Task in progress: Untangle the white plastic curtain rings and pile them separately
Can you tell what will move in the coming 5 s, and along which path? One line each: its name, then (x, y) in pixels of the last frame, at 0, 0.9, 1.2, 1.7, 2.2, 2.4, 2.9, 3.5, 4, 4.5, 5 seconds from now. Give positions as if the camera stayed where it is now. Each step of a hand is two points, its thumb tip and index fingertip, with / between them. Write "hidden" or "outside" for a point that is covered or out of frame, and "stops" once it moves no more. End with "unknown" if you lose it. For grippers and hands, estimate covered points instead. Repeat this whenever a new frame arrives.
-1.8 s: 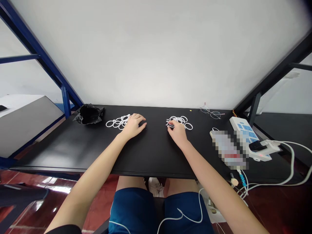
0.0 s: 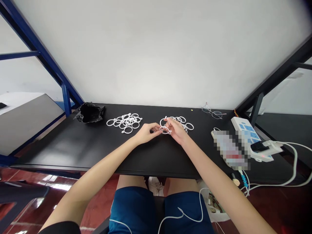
white plastic curtain ring: (163, 127) (155, 124) (156, 126) (154, 131) (162, 126) (162, 127) (159, 127) (159, 128) (159, 128) (140, 115) (127, 116)
left hand: (163, 132)/(162, 131) (159, 126)/(156, 129) (160, 129)/(157, 132) (159, 135)/(160, 134) (162, 135)/(160, 119) (163, 134)/(162, 122) (161, 132)/(162, 123) (160, 132)/(163, 126) (160, 132)/(163, 125) (143, 118)/(141, 110) (132, 116)/(128, 114)
right hand: (167, 118)/(164, 120) (160, 127)/(161, 132) (164, 122)/(166, 127) (169, 117)/(168, 122) (164, 121)/(160, 125) (164, 122)/(159, 126) (162, 124)/(161, 125) (160, 127)/(161, 127) (160, 127)/(161, 127) (162, 124)/(162, 125) (163, 124)/(162, 126)

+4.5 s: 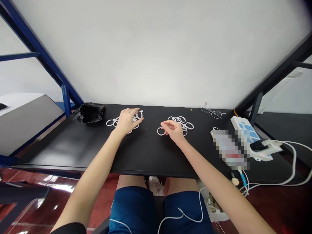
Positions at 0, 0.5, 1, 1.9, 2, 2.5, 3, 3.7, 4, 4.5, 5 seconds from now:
white plastic curtain ring: (139, 115) (127, 116) hidden hidden hidden hidden hidden hidden hidden hidden hidden
white plastic curtain ring: (161, 131) (161, 131) (161, 131) (161, 130) (160, 128) (160, 125) (161, 130) (163, 128) (163, 129) (163, 129) (157, 124)
left hand: (143, 118)/(140, 110) (131, 116)/(127, 114) (132, 117)/(127, 116) (160, 134)/(158, 134) (159, 132)/(157, 133) (158, 127)/(157, 129) (164, 128)/(165, 132) (165, 127)/(163, 132) (166, 127)/(163, 133) (166, 128)/(163, 133) (160, 120)/(162, 125)
right hand: (162, 124)/(161, 125) (162, 124)/(161, 126) (164, 123)/(163, 126) (166, 122)/(165, 124) (166, 123)/(164, 124) (163, 122)/(163, 125) (163, 122)/(167, 131) (165, 121)/(165, 132) (165, 122)/(164, 133) (165, 123)/(164, 133) (167, 121)/(166, 130)

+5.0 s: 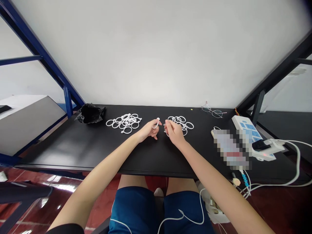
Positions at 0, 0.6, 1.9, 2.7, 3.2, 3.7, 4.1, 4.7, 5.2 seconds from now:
white plastic curtain ring: (156, 124) (140, 114) (142, 117) stops
white plastic curtain ring: hidden hidden (163, 129) (158, 128) (159, 129) (159, 129) (159, 128) (154, 122) (131, 116)
left hand: (159, 120)/(161, 125) (145, 114)/(141, 114) (156, 124)/(158, 123) (158, 124)/(158, 121) (158, 125)/(157, 123) (158, 125)/(158, 123) (159, 124)/(159, 121) (154, 118)/(153, 118) (137, 114)/(137, 114)
right hand: (166, 121)/(166, 130) (163, 124)/(164, 131) (163, 134)/(162, 133) (156, 132)/(157, 128) (156, 135)/(156, 128) (156, 134)/(157, 128) (156, 133)/(157, 126) stops

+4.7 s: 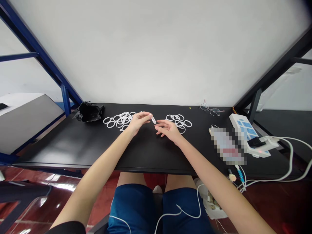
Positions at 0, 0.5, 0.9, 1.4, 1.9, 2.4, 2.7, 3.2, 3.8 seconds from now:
white plastic curtain ring: (153, 120) (130, 114) (128, 114) hidden hidden hidden hidden hidden hidden
white plastic curtain ring: hidden hidden hidden (166, 125) (161, 127) (158, 127) (158, 129) (152, 131) (151, 134)
left hand: (152, 116)/(151, 116) (136, 112)/(136, 113) (130, 113)/(132, 112) (137, 115)/(140, 115) (154, 125)/(155, 125) (158, 131)/(158, 125) (157, 128)/(160, 126) (156, 127)/(157, 127) (152, 132)/(156, 133)
right hand: (155, 127)/(156, 122) (155, 128)/(156, 125) (157, 127)/(158, 124) (161, 128)/(162, 123) (162, 130)/(161, 125) (159, 128)/(160, 125) (162, 122)/(163, 121) (158, 127)/(159, 123) (150, 138)/(150, 134)

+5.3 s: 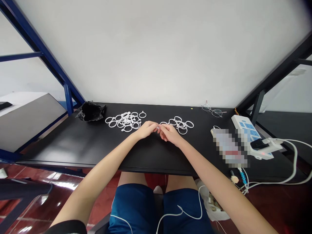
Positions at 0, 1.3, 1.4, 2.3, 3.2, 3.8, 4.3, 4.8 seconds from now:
white plastic curtain ring: (158, 129) (154, 124) (152, 122) hidden hidden hidden hidden hidden
white plastic curtain ring: (164, 125) (163, 126) (163, 126) (161, 127) (159, 127) stops
left hand: (157, 125)/(155, 132) (155, 122)/(154, 126) (154, 120)/(154, 124) (145, 118)/(146, 114) (161, 131)/(165, 122) (160, 130)/(161, 125) (160, 129)/(162, 122) (161, 128)/(164, 124)
right hand: (158, 124)/(159, 133) (161, 125)/(161, 127) (161, 127)/(162, 127) (162, 132)/(158, 129) (160, 125)/(158, 124) (160, 126)/(158, 126) (161, 127)/(160, 126) (161, 127)/(160, 128)

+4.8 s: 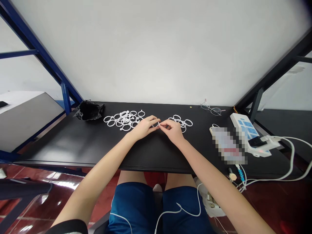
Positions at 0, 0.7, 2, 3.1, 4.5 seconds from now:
white plastic curtain ring: (156, 124) (156, 124) (140, 119) hidden hidden
white plastic curtain ring: hidden hidden (169, 120) (161, 125) (158, 125)
left hand: (160, 127)/(163, 122) (159, 127)/(162, 122) (141, 118)/(138, 115) (163, 131)/(162, 123) (160, 123)/(161, 123)
right hand: (160, 125)/(159, 127) (160, 125)/(159, 126) (168, 124)/(166, 122) (163, 121)/(163, 120) (159, 125)/(160, 124)

